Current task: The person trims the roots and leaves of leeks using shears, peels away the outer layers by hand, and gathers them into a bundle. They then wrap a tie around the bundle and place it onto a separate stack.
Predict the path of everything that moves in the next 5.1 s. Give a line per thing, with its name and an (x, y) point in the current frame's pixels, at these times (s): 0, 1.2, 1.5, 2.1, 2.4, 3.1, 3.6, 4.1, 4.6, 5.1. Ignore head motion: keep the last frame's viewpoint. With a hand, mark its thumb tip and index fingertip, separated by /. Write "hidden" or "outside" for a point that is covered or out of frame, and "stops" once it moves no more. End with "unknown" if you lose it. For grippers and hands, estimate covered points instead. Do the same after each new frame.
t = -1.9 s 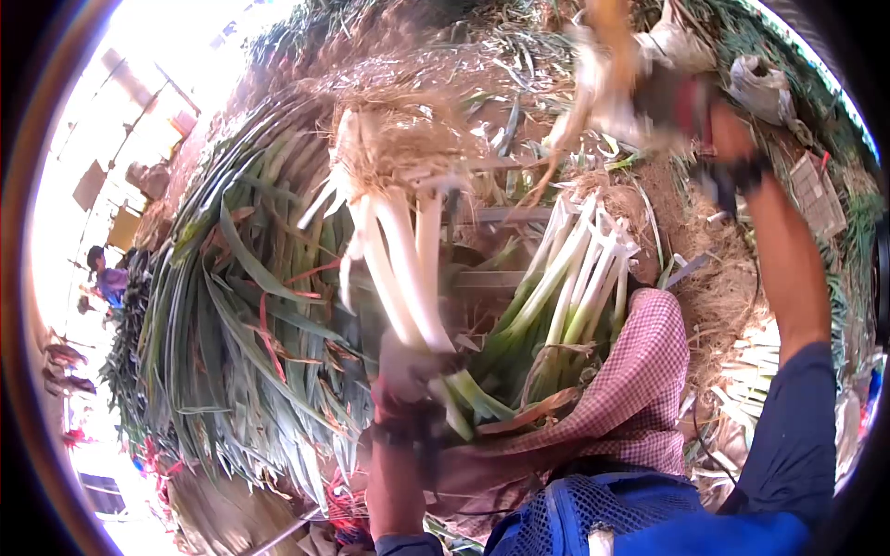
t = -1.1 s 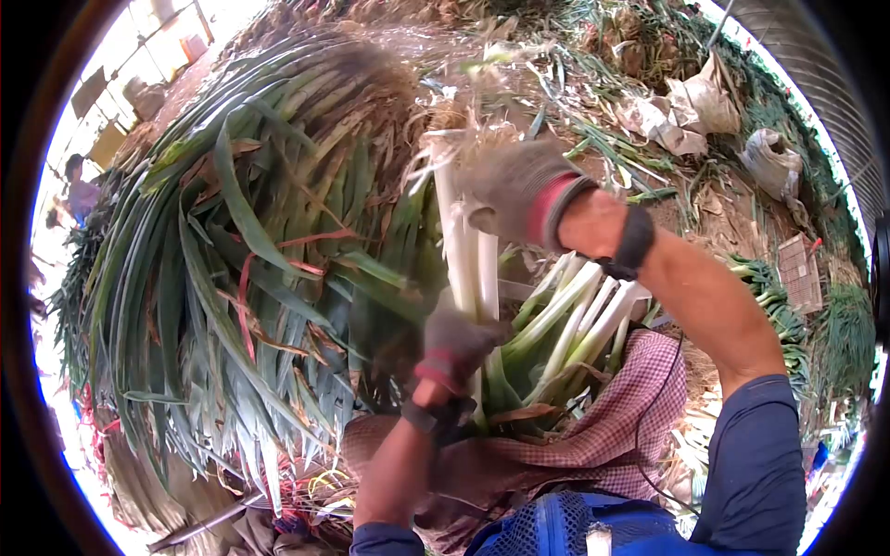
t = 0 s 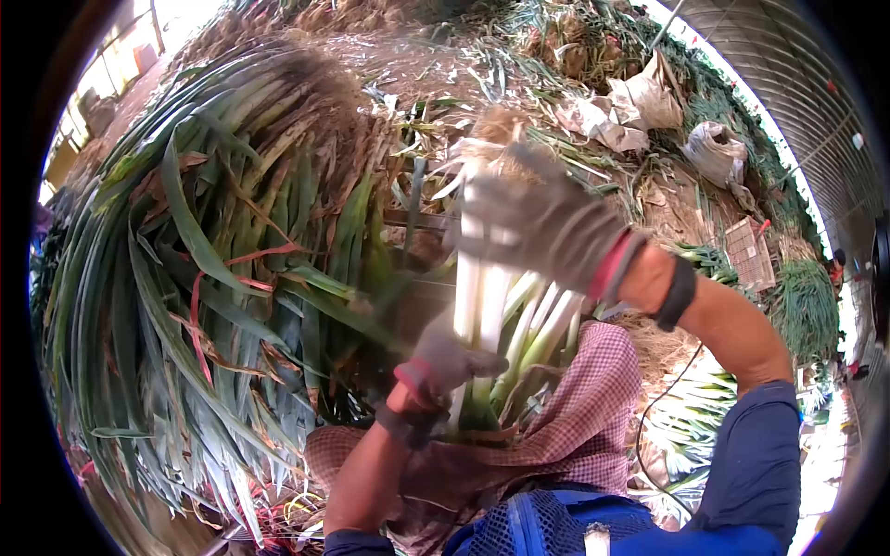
bunch of leeks: (478, 306) (719, 164) (726, 219) (748, 252) (784, 265) (697, 478) hidden hidden hidden hidden
bunch of leeks: (537, 345) (537, 345) (537, 345) (537, 345) (537, 345) (537, 345) (537, 345) (537, 345) (520, 334) (519, 335)
left hand: (498, 352)/(486, 307) (423, 292)/(421, 282) (629, 295)/(618, 260) (391, 347)/(381, 334) (386, 332)/(380, 324) (488, 348)/(475, 337) (516, 320)/(509, 307) (493, 328)/(478, 322) (526, 298)/(508, 272) (518, 295)/(509, 287)
right hand: (531, 233)/(461, 225) (825, 201)/(829, 195) (832, 251)/(838, 241) (839, 288)/(842, 280) (825, 393)/(832, 391) (654, 463)/(646, 469) (671, 319)/(665, 308) (583, 304)/(595, 297) (552, 313)/(560, 318) (552, 317)/(546, 315)

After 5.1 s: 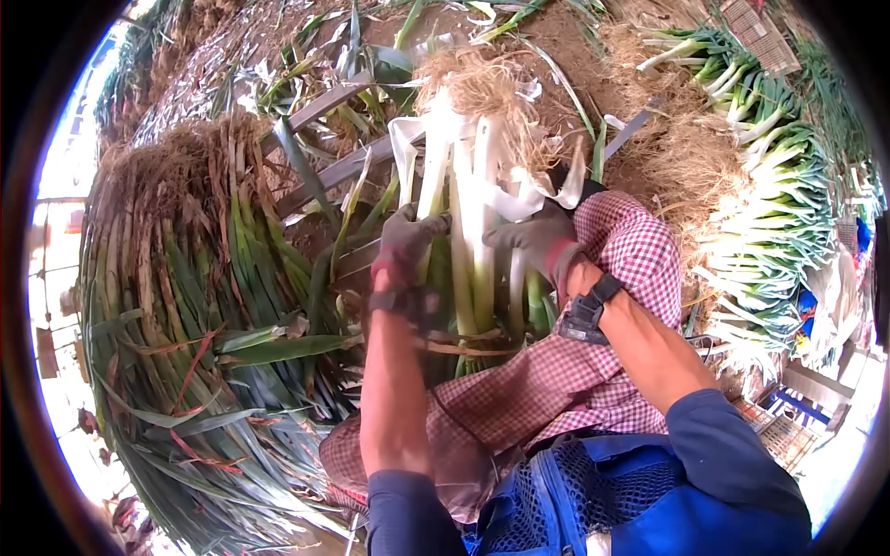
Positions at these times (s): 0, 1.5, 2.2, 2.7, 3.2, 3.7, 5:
bunch of leeks: (470, 264) hidden (366, 519) (357, 447) (339, 447) (340, 452) (357, 425)

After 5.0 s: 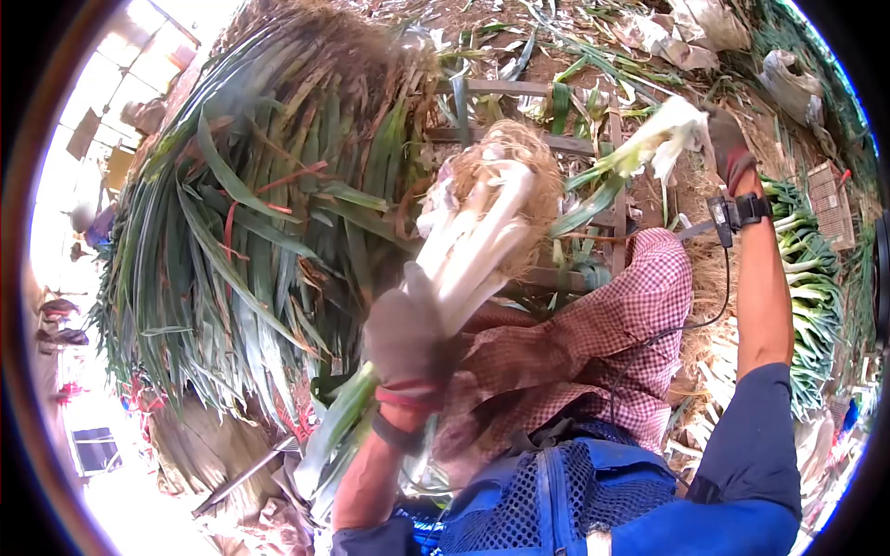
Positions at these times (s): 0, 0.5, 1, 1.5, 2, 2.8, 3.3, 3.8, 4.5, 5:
bunch of leeks: (445, 285) (456, 294) (424, 298) (370, 312) (395, 294) (377, 303) (368, 308) (358, 311) (341, 317) (349, 309)
left hand: (454, 331)/(405, 262) (460, 311)/(451, 269) (428, 339)/(383, 270) (405, 347)/(350, 295) (428, 339)/(360, 281) (420, 347)/(370, 298) (393, 352)/(350, 307) unknown
right hand: (687, 108)/(682, 104) (483, 214)/(489, 195) (670, 131)/(667, 131) (470, 254)/(467, 227) (384, 260)/(390, 251) (438, 228)/(440, 218) (583, 163)/(590, 165) unknown

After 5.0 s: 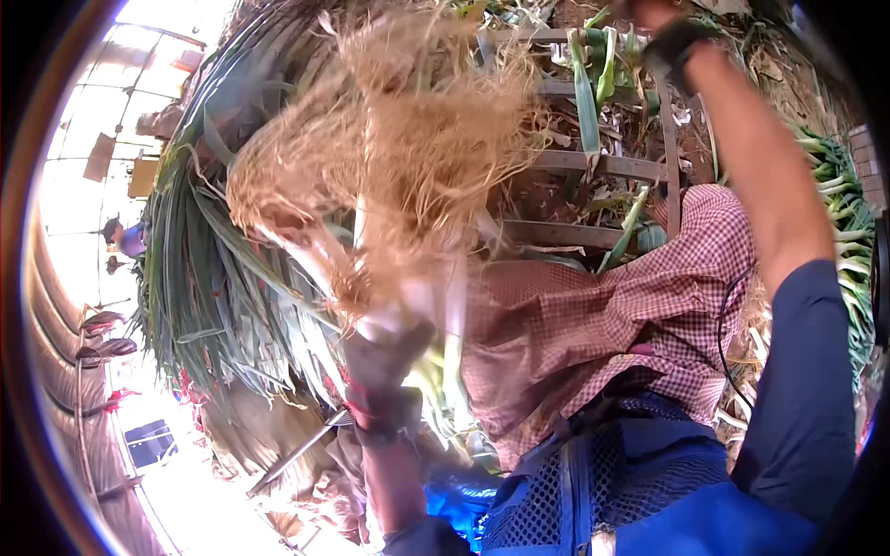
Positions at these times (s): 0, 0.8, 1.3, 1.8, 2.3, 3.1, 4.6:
bunch of leeks: (389, 292) (397, 281) (481, 257) (502, 260) (521, 256) (540, 259) (493, 350)
left hand: (422, 321)/(411, 306) (431, 298)/(411, 284) (495, 288)/(430, 254) (506, 282)/(449, 236) (509, 274)/(470, 235) (550, 284)/(489, 236) (453, 382)/(448, 372)
right hand: outside (542, 56)/(542, 54) (534, 88)/(563, 77) (602, 27)/(599, 16) (587, 166)/(622, 135) (651, 40)/(644, 18) (637, 287)/(569, 229)

